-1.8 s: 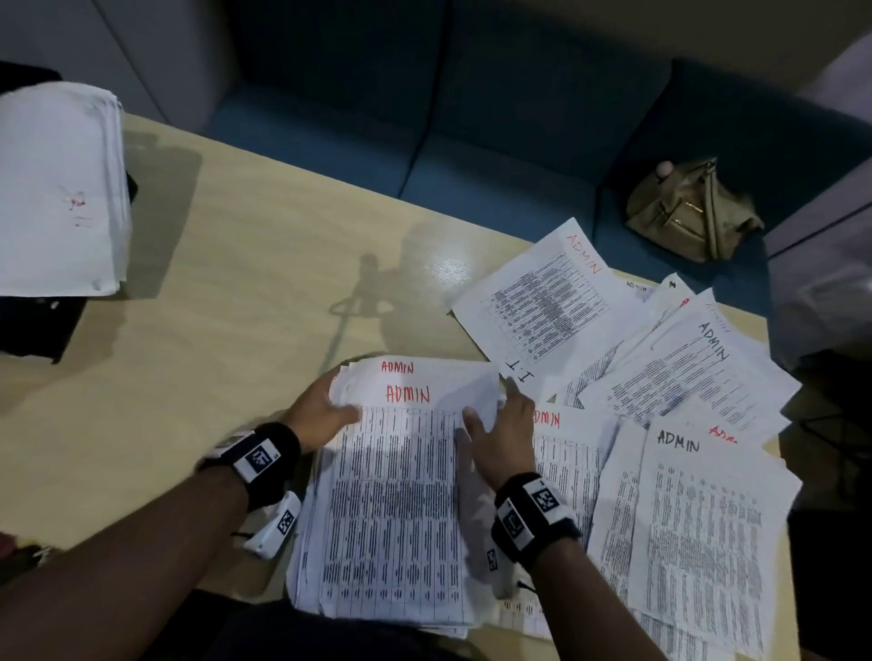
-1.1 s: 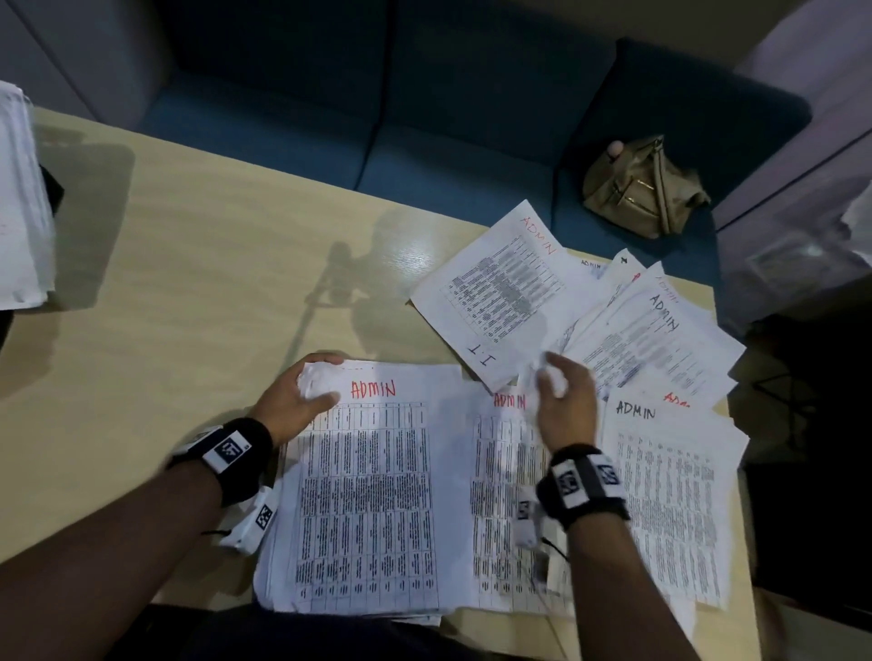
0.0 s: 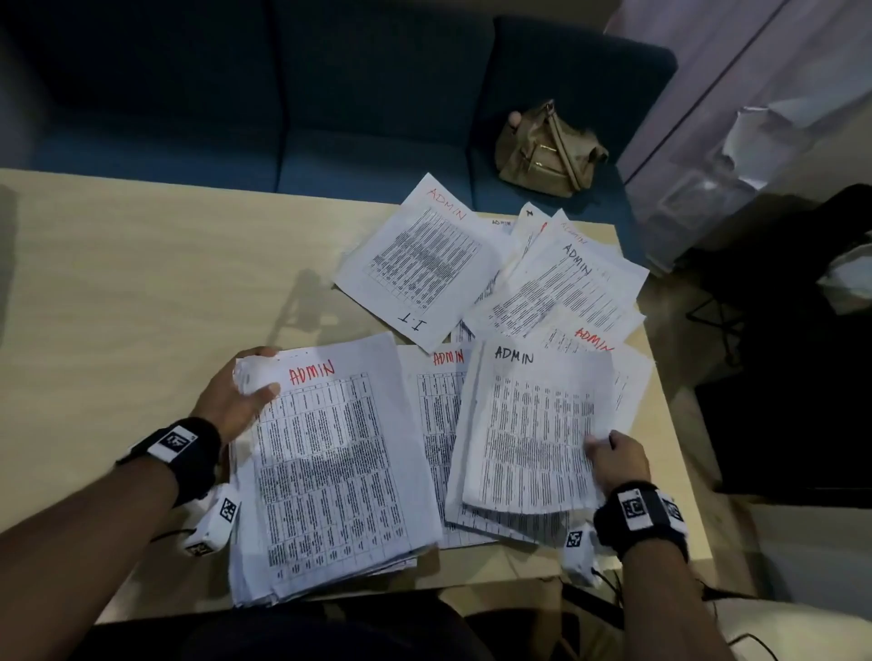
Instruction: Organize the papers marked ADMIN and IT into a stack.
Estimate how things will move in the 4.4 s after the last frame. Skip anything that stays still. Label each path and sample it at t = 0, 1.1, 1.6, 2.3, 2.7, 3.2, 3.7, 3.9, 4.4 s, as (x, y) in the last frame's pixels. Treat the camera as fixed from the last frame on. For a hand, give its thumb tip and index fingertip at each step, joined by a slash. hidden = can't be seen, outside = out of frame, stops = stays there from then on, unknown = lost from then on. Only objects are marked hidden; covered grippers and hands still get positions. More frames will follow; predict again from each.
thick stack of printed papers: (334, 467) (327, 549) (333, 552) (334, 505) (333, 484) (338, 449) stops
bunch of sheets marked ADMIN in black: (538, 429) (340, 414) (324, 431) (329, 451) (331, 465) (343, 439) stops
sheet marked ADMIN in red: (439, 429) (439, 429) (439, 429) (439, 429) (439, 429) (484, 421) (555, 384) (557, 383) (536, 381)
left hand: (278, 388)/(278, 357) (264, 355)/(271, 350) (272, 398)/(274, 356) (278, 389)/(288, 363) (296, 400)/(272, 380) (298, 368)/(287, 359) (303, 374)/(289, 369) (302, 374)/(288, 370) (303, 372)/(297, 359)
right hand: (589, 440)/(597, 448) (393, 392)/(398, 382) (381, 368)/(400, 346) (354, 362)/(356, 318) (379, 349)/(395, 331) (534, 394)/(543, 392) (583, 409)/(644, 416) (593, 409)/(626, 410) (591, 394)/(598, 398)

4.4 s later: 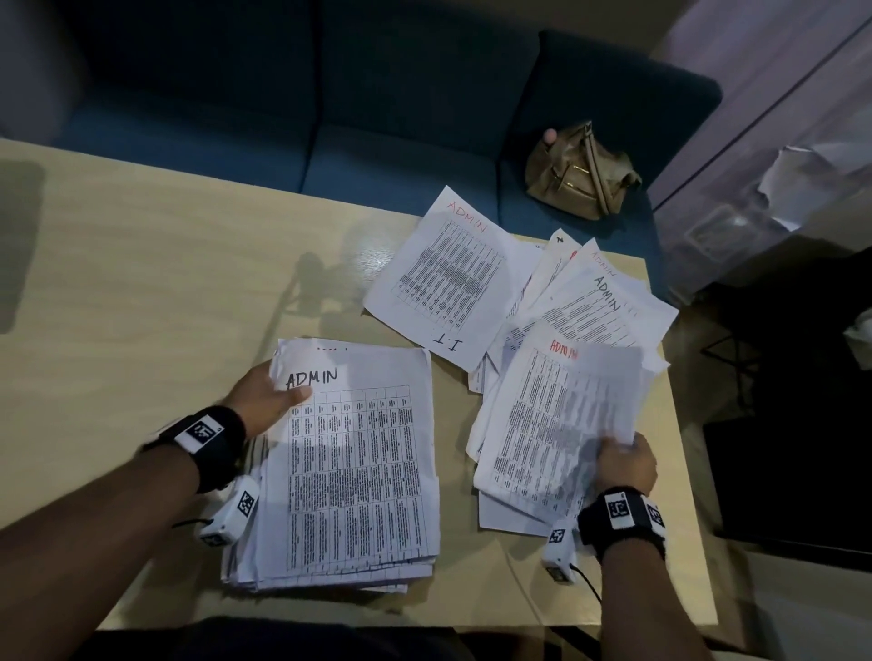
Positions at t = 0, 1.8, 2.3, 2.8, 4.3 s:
thick stack of printed papers: (343, 466) (333, 479) (334, 476) (334, 478) (336, 492)
sheet marked ADMIN in red: (556, 425) (297, 423) (333, 441) (324, 450) hidden
sheet marked ADMIN and IT: (450, 275) (454, 271) (510, 299) (567, 327) (351, 451)
sheet marked ADMIN in black: (595, 311) (595, 311) (620, 314) (645, 318) hidden
left hand: (314, 386)/(309, 370) (297, 385)/(290, 354) (299, 383)/(293, 350) (300, 385)/(292, 352) (276, 343)/(286, 342)
right hand: (607, 436)/(614, 441) (491, 321)/(500, 323) unknown

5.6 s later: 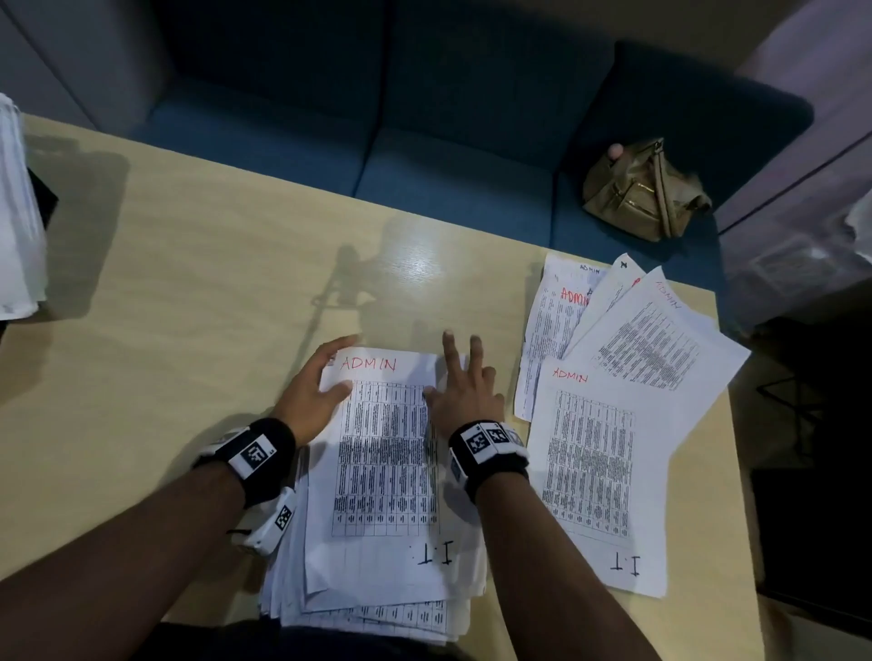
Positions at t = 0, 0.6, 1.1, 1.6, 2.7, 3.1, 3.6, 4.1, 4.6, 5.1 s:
thick stack of printed papers: (381, 504) (385, 505) (385, 505) (385, 499) (378, 535) (387, 499) (384, 501) (390, 498) (395, 504) (395, 503)
sheet marked ADMIN and IT: (388, 470) (392, 496) (391, 496) (391, 494) hidden hidden hidden hidden hidden hidden
sheet marked ADMIN and IT: (595, 473) (595, 469) (634, 424) (608, 388) (406, 483) (379, 462) (353, 458) (382, 466) (405, 487) (405, 483)
sheet marked ADMIN and IT: (651, 348) (651, 348) (651, 348) (687, 301) hidden hidden hidden hidden hidden hidden
sheet with bold red ADMIN label: (613, 286) (613, 286) (613, 286) (613, 286) (613, 286) (613, 286) (613, 286) (613, 286) (626, 356) (587, 366)
left hand: (350, 383)/(360, 345) (361, 392)/(357, 375) (359, 390)/(355, 375) (358, 390)/(357, 375) (356, 380)/(354, 343) (348, 393)/(354, 341) (354, 395)/(371, 358) (355, 395)/(374, 358) (367, 395)/(368, 378) (368, 397)/(367, 378)
right hand: (430, 387)/(451, 330) (613, 457)/(670, 464) (672, 423)/(684, 435) (680, 395)/(696, 394) (493, 389)/(493, 402) (455, 388)/(503, 360) (423, 376)/(446, 338) (510, 352)/(513, 336) (614, 431)/(663, 425) (622, 421)/(649, 414)

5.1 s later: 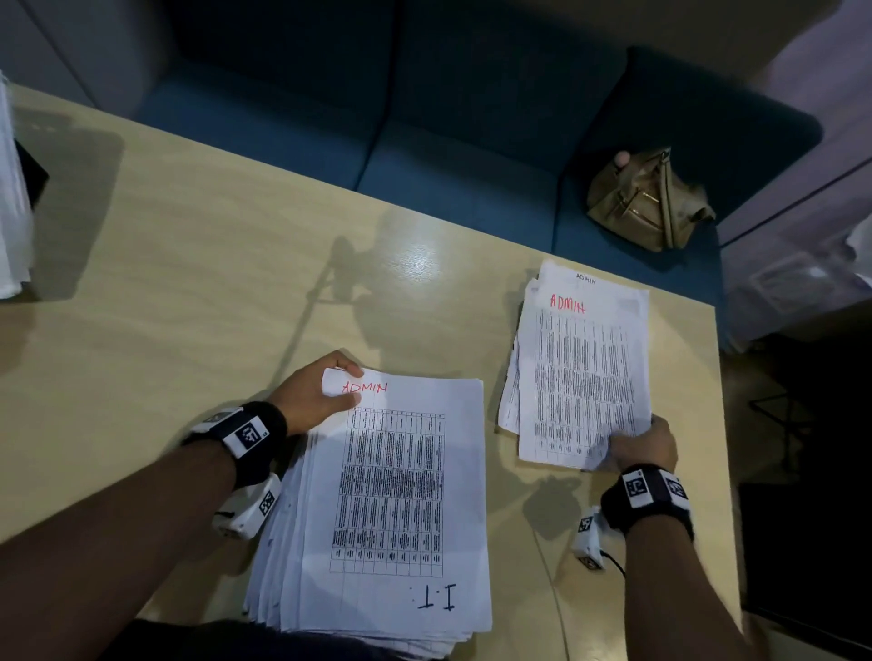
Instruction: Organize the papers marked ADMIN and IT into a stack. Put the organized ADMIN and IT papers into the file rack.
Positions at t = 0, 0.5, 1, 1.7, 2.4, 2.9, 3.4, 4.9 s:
thick stack of printed papers: (381, 507) (380, 507) (382, 505) (380, 529) (379, 515) (387, 510) (390, 511) (437, 351)
sheet with bold red ADMIN label: (583, 375) (566, 356) (567, 348) (403, 498) (390, 511) (399, 513) (400, 516) hidden
sheets marked ADMIN in red and black: (515, 375) (501, 377) (494, 358) hidden hidden hidden hidden hidden
left hand: (359, 396)/(359, 377) (359, 396)/(357, 378) (356, 396)/(357, 379) (348, 348)/(360, 334) (374, 370)/(379, 347) (370, 388)/(353, 355) (371, 407)/(363, 381) (372, 328)/(348, 284)
right hand: (615, 432)/(643, 426) (603, 396)/(610, 411) (601, 389)/(629, 384) (465, 505)/(489, 455) (450, 387)/(468, 380) (467, 390)/(473, 381) (467, 409)/(485, 380) (505, 330)/(550, 307)

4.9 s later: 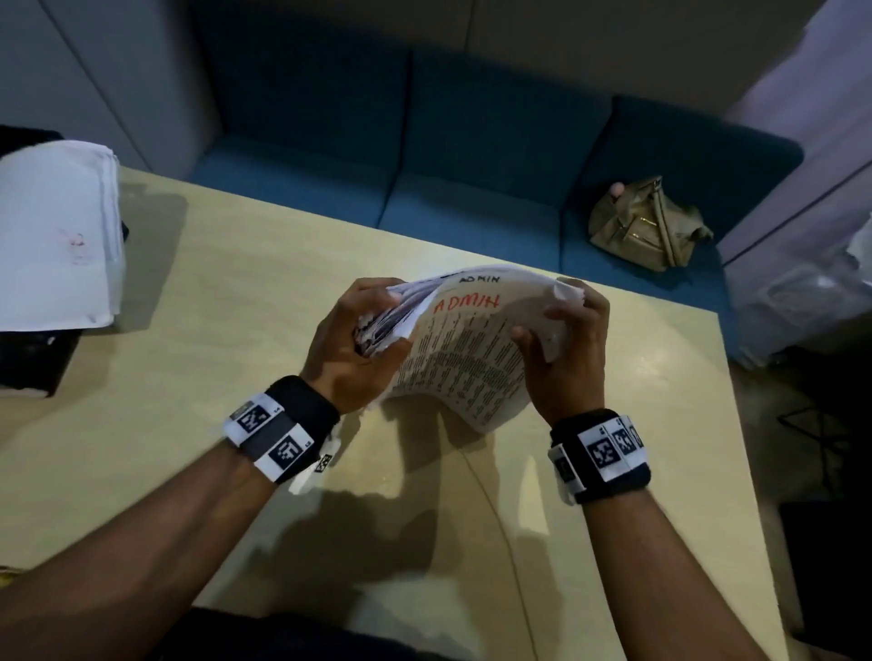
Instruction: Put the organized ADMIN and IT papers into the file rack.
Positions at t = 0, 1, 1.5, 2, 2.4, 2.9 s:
thick stack of printed papers: (463, 341) (423, 329) outside outside outside outside
left hand: (409, 325)/(392, 287) (341, 351)/(370, 354) outside outside outside outside
right hand: (519, 324)/(554, 301) (438, 340)/(461, 324) outside/(2, 224) outside outside outside

